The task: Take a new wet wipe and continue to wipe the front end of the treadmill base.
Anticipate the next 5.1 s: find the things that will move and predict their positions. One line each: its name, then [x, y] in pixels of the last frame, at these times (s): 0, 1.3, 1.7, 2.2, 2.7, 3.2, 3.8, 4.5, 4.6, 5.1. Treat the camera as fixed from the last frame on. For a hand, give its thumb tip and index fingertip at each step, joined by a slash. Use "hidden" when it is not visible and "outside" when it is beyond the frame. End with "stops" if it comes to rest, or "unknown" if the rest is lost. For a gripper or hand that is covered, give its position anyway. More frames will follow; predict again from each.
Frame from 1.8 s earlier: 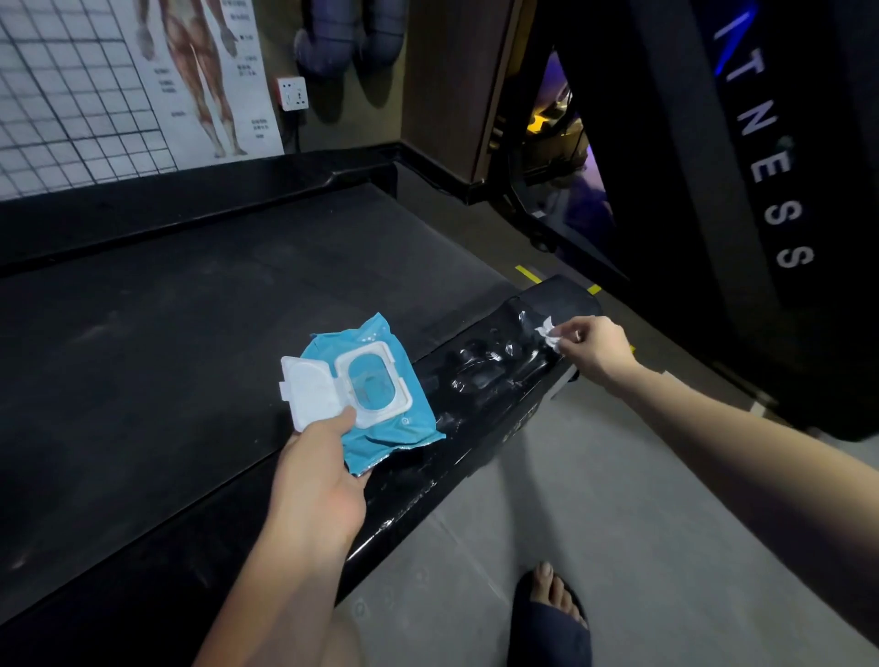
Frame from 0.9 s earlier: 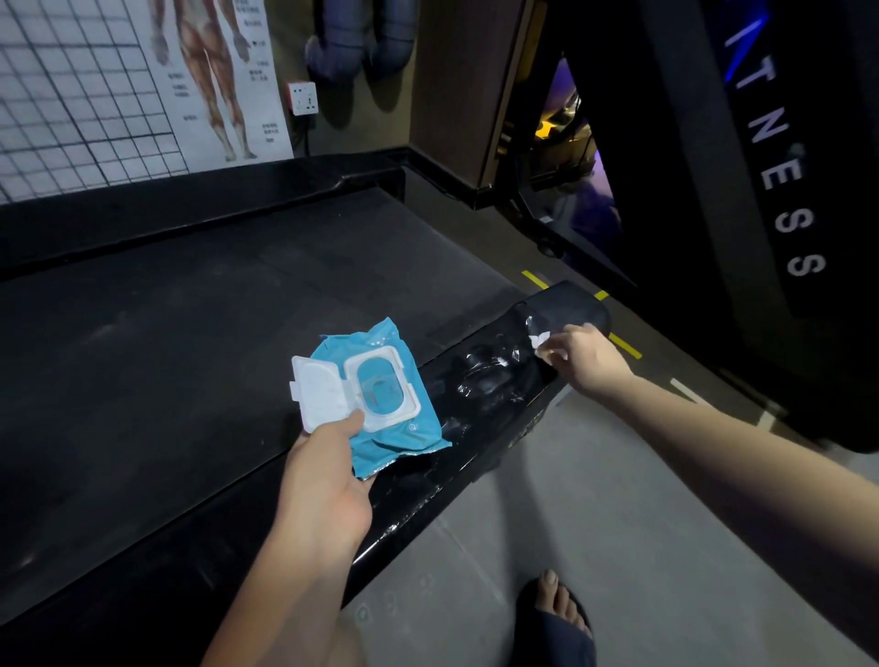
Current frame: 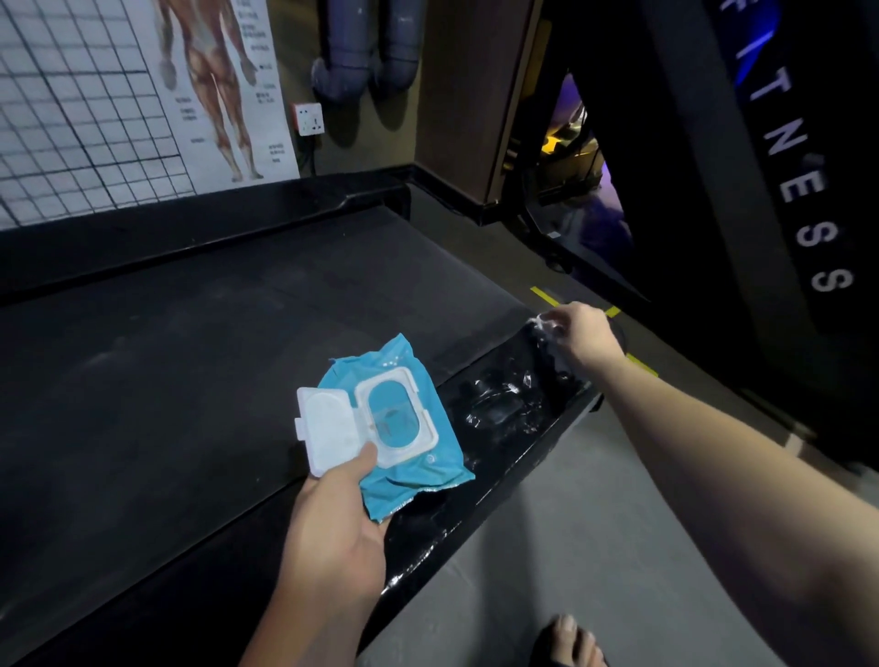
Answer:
blue wet wipe pack with white lid: [393, 426] [381, 431] [372, 432] [375, 430] [386, 430] [375, 427] [347, 433] [357, 433] stops
small crumpled white wipe: [541, 325] [516, 366] [538, 332] [538, 358] [544, 338] [520, 386] [501, 387] [515, 370] [512, 373] [472, 402]
left hand: [379, 447]/[371, 420] [367, 451]/[361, 423] [360, 452]/[354, 422] [363, 451]/[357, 427] [374, 449]/[364, 425] [362, 450]/[350, 423] [338, 454]/[324, 431] [347, 454]/[332, 431] stops
right hand: [554, 326]/[545, 322] [528, 382]/[518, 380] [554, 332]/[539, 328] [555, 376]/[536, 371] [561, 344]/[547, 348] [548, 403]/[517, 391] [534, 393]/[509, 387] [522, 372]/[513, 367] [520, 385]/[512, 384] [497, 406]/[487, 408]

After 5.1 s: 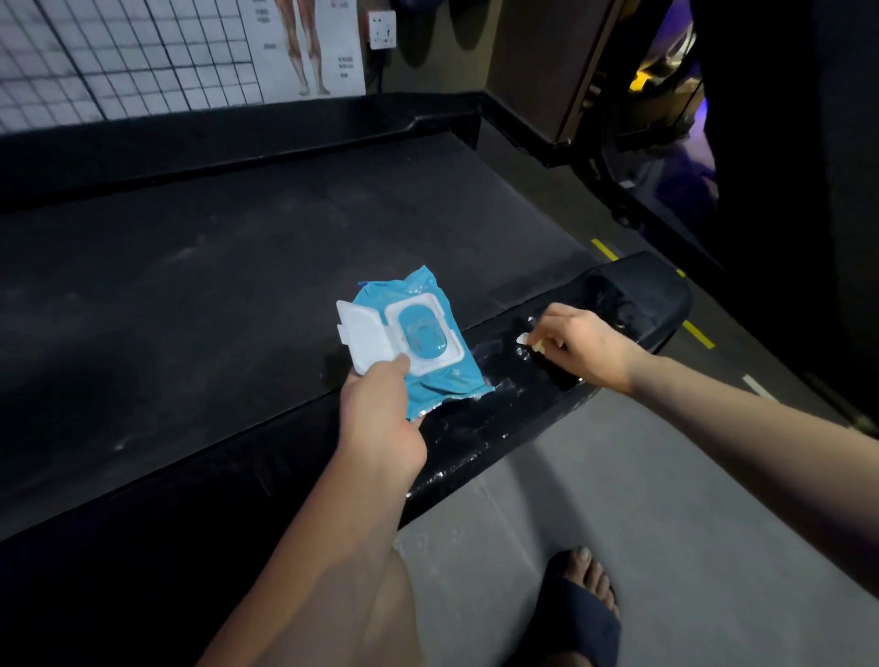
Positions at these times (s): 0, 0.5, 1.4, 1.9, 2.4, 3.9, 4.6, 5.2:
blue wet wipe pack with white lid: [418, 341] [404, 339] [379, 337] [371, 345] [361, 344] [369, 344] [372, 349] [353, 358]
small crumpled white wipe: [525, 338] [535, 311] [519, 339] [493, 326] [491, 399] [453, 364] [499, 356] [530, 450]
left hand: [410, 362]/[398, 339] [396, 360]/[382, 336] [375, 359]/[367, 340] [367, 361]/[356, 343] [361, 363]/[353, 348] [369, 363]/[354, 348] [372, 366]/[357, 348] [356, 389]/[334, 349]
right hand: [549, 345]/[539, 346] [564, 326]/[544, 323] [534, 344]/[520, 345] [504, 324]/[497, 319] [501, 399]/[488, 403] [470, 355]/[447, 359] [488, 367]/[481, 371] [543, 464]/[522, 463]

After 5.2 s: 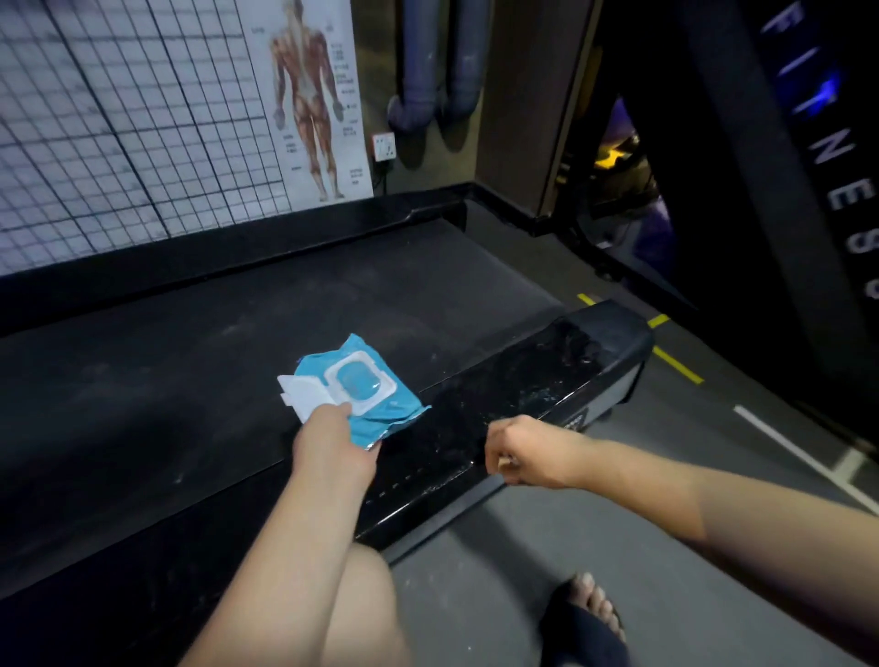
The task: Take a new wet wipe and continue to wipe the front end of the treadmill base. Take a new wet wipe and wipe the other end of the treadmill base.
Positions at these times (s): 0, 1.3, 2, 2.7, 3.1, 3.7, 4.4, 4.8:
blue wet wipe pack with white lid: [356, 388] outside [311, 433] [402, 402] [418, 388] [387, 399] [362, 396] [350, 396]
small crumpled white wipe: [504, 461] outside hidden hidden hidden hidden hidden hidden
left hand: [358, 409]/[342, 383] outside [278, 465]/[281, 425] [368, 417]/[367, 387] [388, 407]/[390, 379] [359, 418]/[365, 386] [332, 410]/[331, 381] [318, 410]/[315, 378]
right hand: [515, 472]/[498, 472] outside [333, 426]/[320, 434] [414, 358]/[440, 406] [420, 405]/[420, 402] [391, 427]/[415, 422] [436, 323]/[424, 333] [417, 358]/[403, 335]

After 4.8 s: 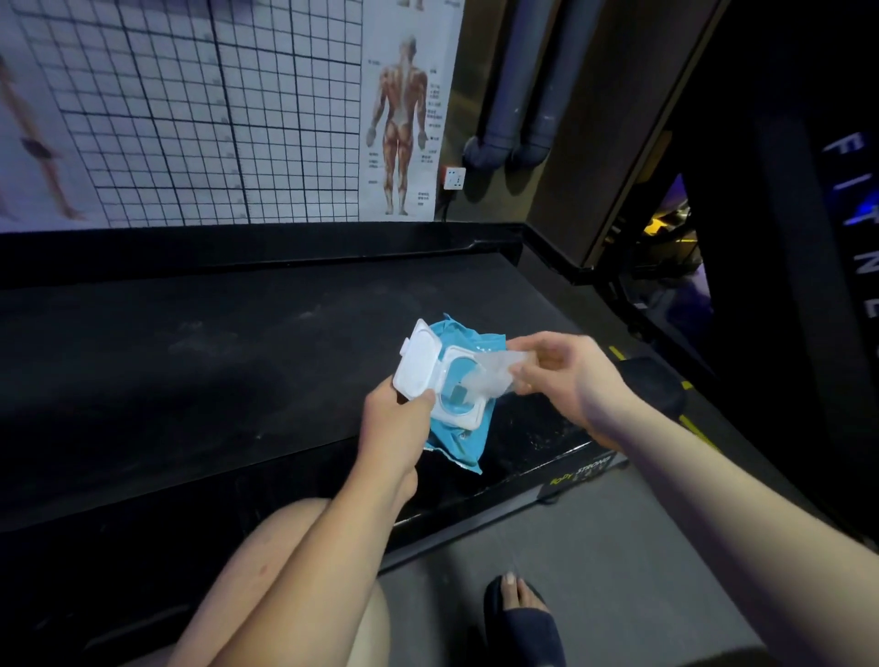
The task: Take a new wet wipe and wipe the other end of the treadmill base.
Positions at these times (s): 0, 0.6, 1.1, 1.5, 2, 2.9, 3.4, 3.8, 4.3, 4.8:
blue wet wipe pack with white lid: [457, 389] [411, 385] [376, 371] [383, 367] [393, 370] [410, 375] [423, 383] [461, 392] [487, 382] [489, 380]
white wet wipe sheet: [496, 373] [606, 305] [494, 415] [491, 345] [482, 421] [496, 408] [585, 387] [576, 387] [588, 379] [644, 380]
left hand: [428, 395]/[432, 368] [387, 399]/[392, 371] [355, 384]/[350, 356] [362, 378]/[358, 351] [371, 380]/[363, 361] [390, 384]/[388, 363] [404, 386]/[407, 365] [446, 398]/[447, 377] [471, 386]/[472, 373] [480, 384]/[480, 369]
right hand: [518, 369]/[508, 347] [615, 292]/[605, 301] [498, 359]/[533, 374] [509, 312]/[545, 328] [504, 457]/[545, 466] [465, 442]/[477, 409] [556, 394]/[553, 384] [550, 394]/[543, 386] [556, 381]/[551, 370] [617, 372]/[611, 370]

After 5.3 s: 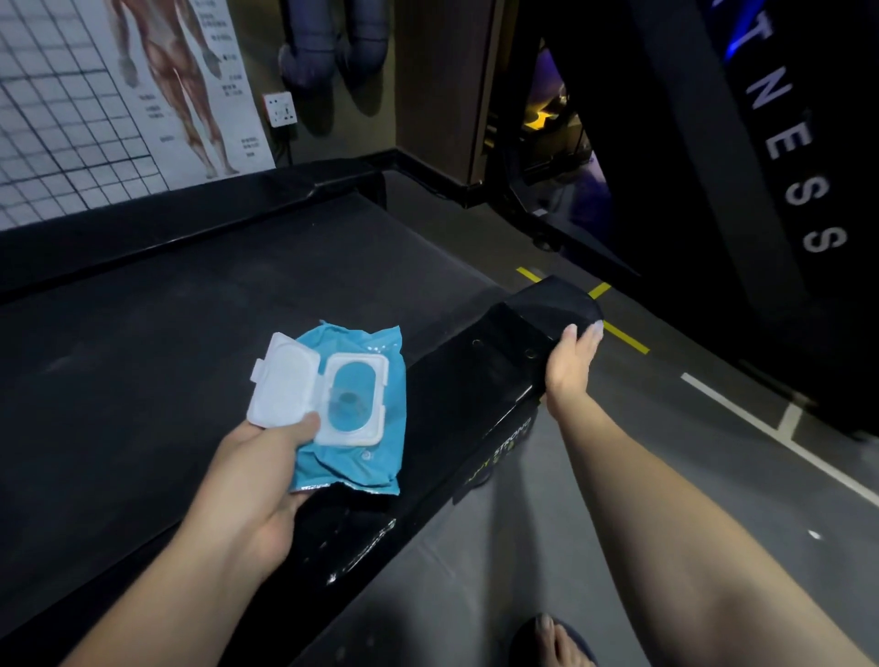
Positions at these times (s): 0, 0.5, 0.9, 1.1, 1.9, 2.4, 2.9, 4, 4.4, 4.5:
blue wet wipe pack with white lid: [346, 407] [332, 412] [266, 416] [165, 426] outside outside outside hidden hidden hidden
white wet wipe sheet: [593, 331] [569, 385] [519, 372] [396, 427] outside outside outside hidden hidden hidden
left hand: [321, 418]/[326, 394] [310, 429]/[309, 397] [238, 441]/[228, 402] [123, 464]/[110, 415] outside unknown
right hand: [575, 330]/[597, 324] [599, 369]/[599, 353] [541, 342]/[534, 326] [410, 403]/[383, 391] outside [368, 641]/[354, 632] outside outside unknown

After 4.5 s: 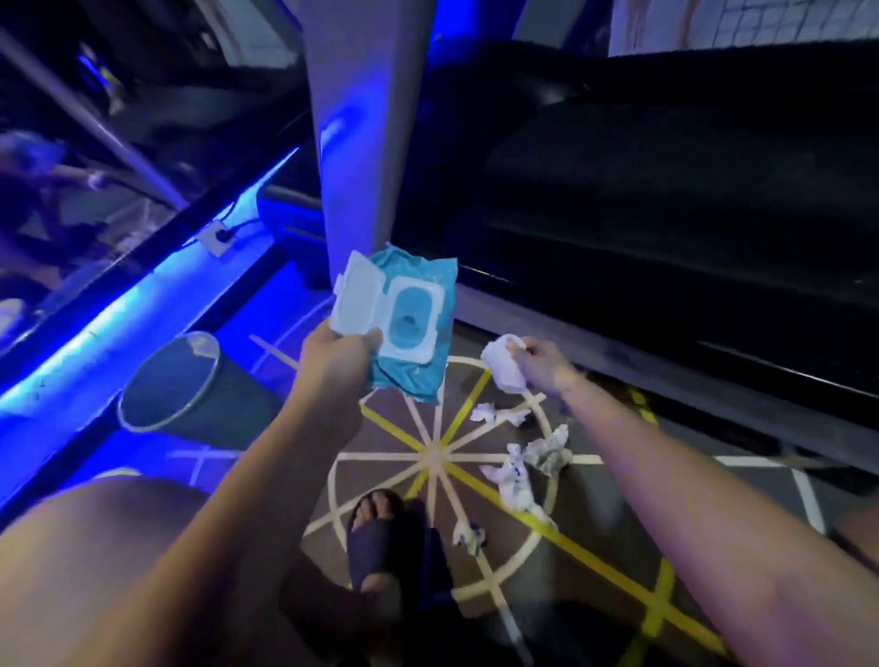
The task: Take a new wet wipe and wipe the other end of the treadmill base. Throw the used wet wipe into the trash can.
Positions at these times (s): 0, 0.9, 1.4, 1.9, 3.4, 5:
blue wet wipe pack with white lid: [407, 322] [388, 381] [375, 408] [373, 403] [339, 344] [255, 335]
bunch of crumpled used wipes: [529, 470] [503, 464] [486, 481] [448, 508] [465, 410] [388, 409]
left hand: [379, 341]/[380, 312] [366, 389]/[368, 372] [351, 415]/[355, 386] [352, 403]/[347, 375] [326, 353]/[323, 333] [247, 352]/[248, 332]
right hand: [510, 347]/[503, 359] [482, 495]/[514, 438] [500, 499]/[489, 467] [462, 557]/[445, 483] [473, 426]/[480, 400] [376, 416]/[389, 404]

